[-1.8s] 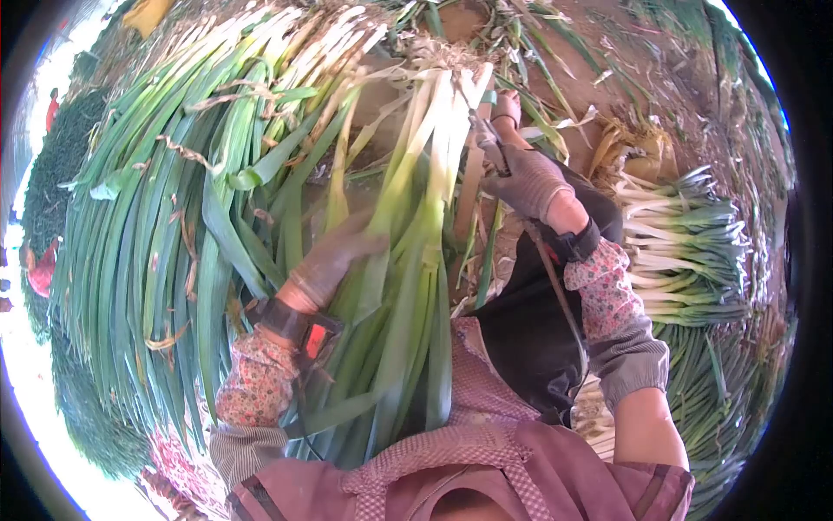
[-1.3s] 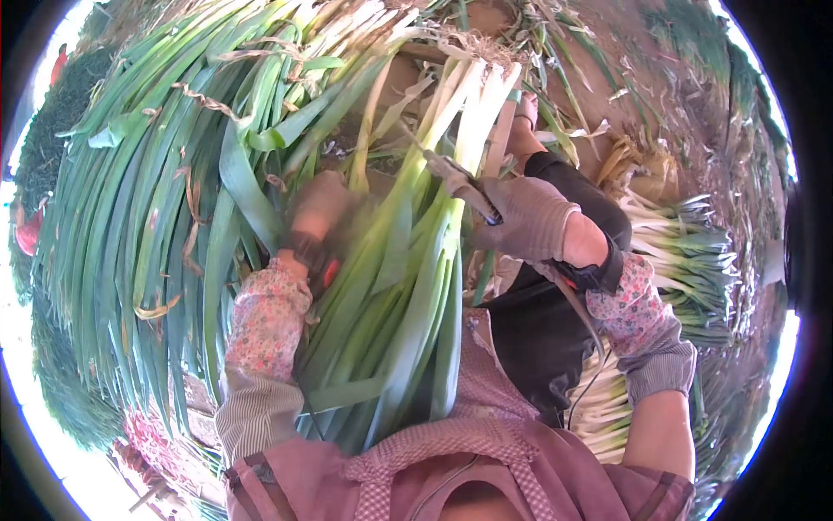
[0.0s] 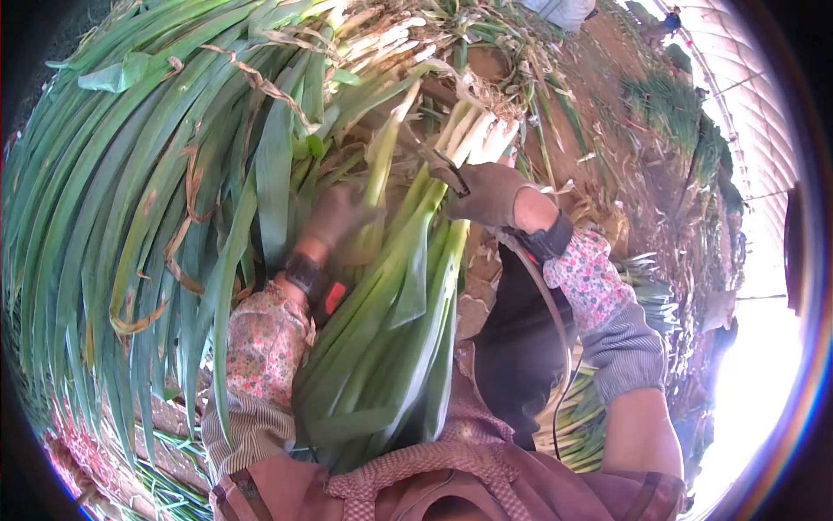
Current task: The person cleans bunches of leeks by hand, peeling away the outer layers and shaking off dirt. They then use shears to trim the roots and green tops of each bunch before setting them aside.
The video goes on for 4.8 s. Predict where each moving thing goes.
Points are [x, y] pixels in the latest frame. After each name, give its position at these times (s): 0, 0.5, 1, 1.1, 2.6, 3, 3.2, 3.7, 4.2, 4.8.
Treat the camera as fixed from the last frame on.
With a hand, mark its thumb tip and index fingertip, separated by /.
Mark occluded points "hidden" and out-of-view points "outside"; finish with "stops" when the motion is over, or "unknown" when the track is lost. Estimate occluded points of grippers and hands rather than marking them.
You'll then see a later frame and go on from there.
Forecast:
metal shears: [440, 167] [438, 159] [456, 119] [458, 123] [544, 210] [586, 287] hidden hidden hidden hidden
bunch of leeks: [410, 228] [410, 228] [410, 228] [410, 228] [429, 191] [448, 189] [434, 192] [471, 188] [414, 168] [399, 155]
single short yellowish leek: [380, 167] [383, 168] [394, 165] [397, 165] hidden hidden hidden hidden [511, 213] [637, 236]
left hand: [379, 214]/[365, 195] [380, 215]/[371, 198] [384, 217]/[377, 204] [392, 218]/[383, 201] [430, 217]/[415, 180] [449, 199]/[439, 176] [425, 205]/[417, 185] [473, 201]/[455, 159] [435, 168]/[410, 133] [408, 169]/[390, 153]
right hand: [454, 213]/[471, 193] [452, 204]/[466, 186] [454, 160]/[472, 154] [458, 161]/[475, 155] [536, 246]/[543, 226] [569, 312]/[571, 307] [519, 331]/[518, 330] [591, 261]/[583, 249] [447, 245]/[422, 228] [576, 261]/[559, 258]

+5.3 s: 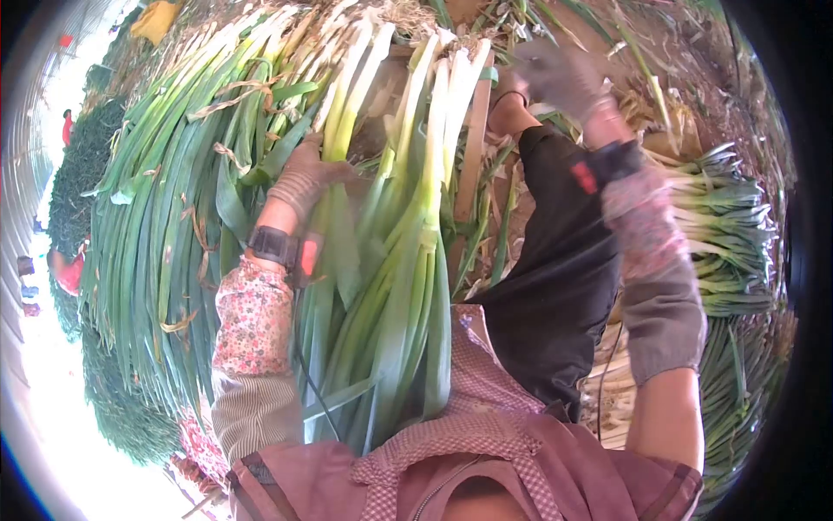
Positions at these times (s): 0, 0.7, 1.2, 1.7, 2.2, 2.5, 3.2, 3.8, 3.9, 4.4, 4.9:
bunch of leeks: [333, 156] [307, 157] [363, 163] [371, 160] [375, 155] [371, 149] [368, 151] [306, 144] [318, 135] [417, 163] [425, 157]
left hand: [353, 172]/[340, 146] [328, 167]/[319, 139] [372, 180]/[372, 166] [378, 169]/[388, 160] [376, 166]/[388, 145] [363, 166]/[374, 135] [360, 203]/[349, 116] [372, 214]/[215, 110] [369, 197]/[222, 104] [418, 220]/[360, 136] [425, 221]/[385, 149]
right hand: [514, 65]/[511, 58] [380, 168]/[381, 156] [380, 136]/[402, 124] [394, 135]/[413, 120] [395, 134]/[410, 128] [394, 100]/[395, 112] [397, 37]/[368, 51] [251, 24]/[265, 9] [272, 31]/[279, 12] outside [542, 26]/outside

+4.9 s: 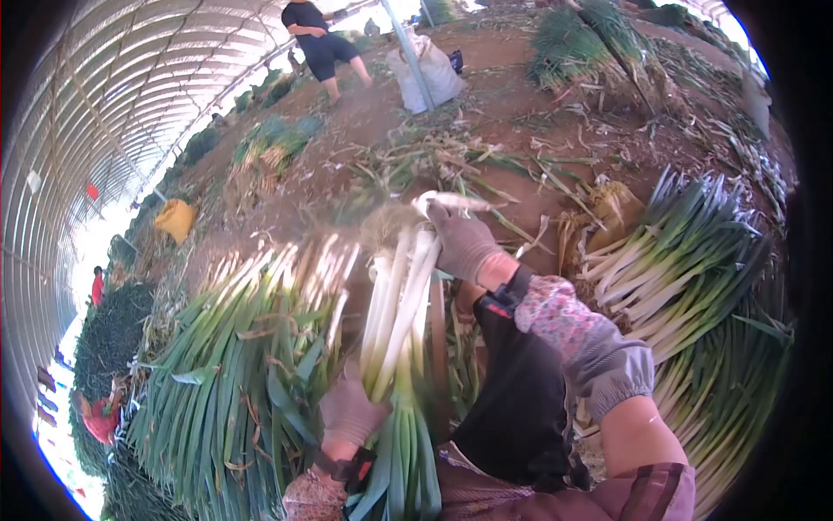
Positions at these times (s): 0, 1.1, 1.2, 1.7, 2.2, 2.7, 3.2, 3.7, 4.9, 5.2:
bunch of leeks: [381, 358] [386, 382] [377, 377] [361, 380] [351, 386] [357, 386] [341, 388] [342, 391] [391, 374] [425, 384]
left hand: [390, 395]/[358, 358] [385, 410]/[369, 368] [381, 410]/[363, 370] [382, 413]/[374, 377] [369, 415]/[359, 387] [380, 417]/[371, 382] [359, 420]/[355, 396] [361, 419]/[353, 397] [390, 407]/[371, 371] [414, 419]/[395, 383]
right hand: [428, 249]/[432, 209] [497, 206]/[503, 201] [504, 232]/[511, 217] [436, 244]/[437, 239] [401, 309]/[403, 290] [405, 277]/[428, 259] [449, 242]/[451, 216] [460, 224]/[471, 198] [477, 263]/[459, 219] [467, 366]/[421, 345]

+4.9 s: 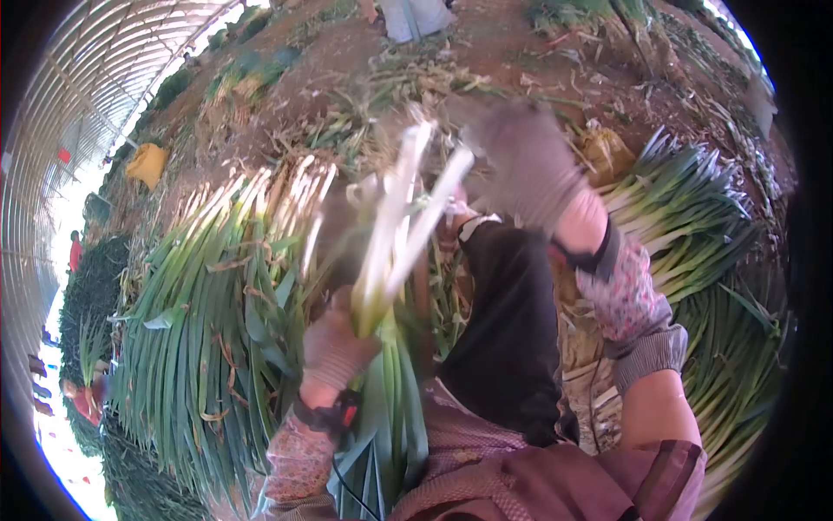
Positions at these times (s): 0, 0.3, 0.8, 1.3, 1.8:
bunch of leeks: [374, 300] [412, 311] [417, 313] [412, 213] [426, 241]
left hand: [373, 338]/[350, 297] [400, 352]/[378, 310] [400, 356]/[368, 301] [432, 376]/[386, 326] [420, 320]/[423, 308]
right hand: [475, 171]/[457, 121] [459, 290]/[408, 264] [444, 273]/[433, 254] [556, 57]/[533, 21] [542, 264]/[536, 236]

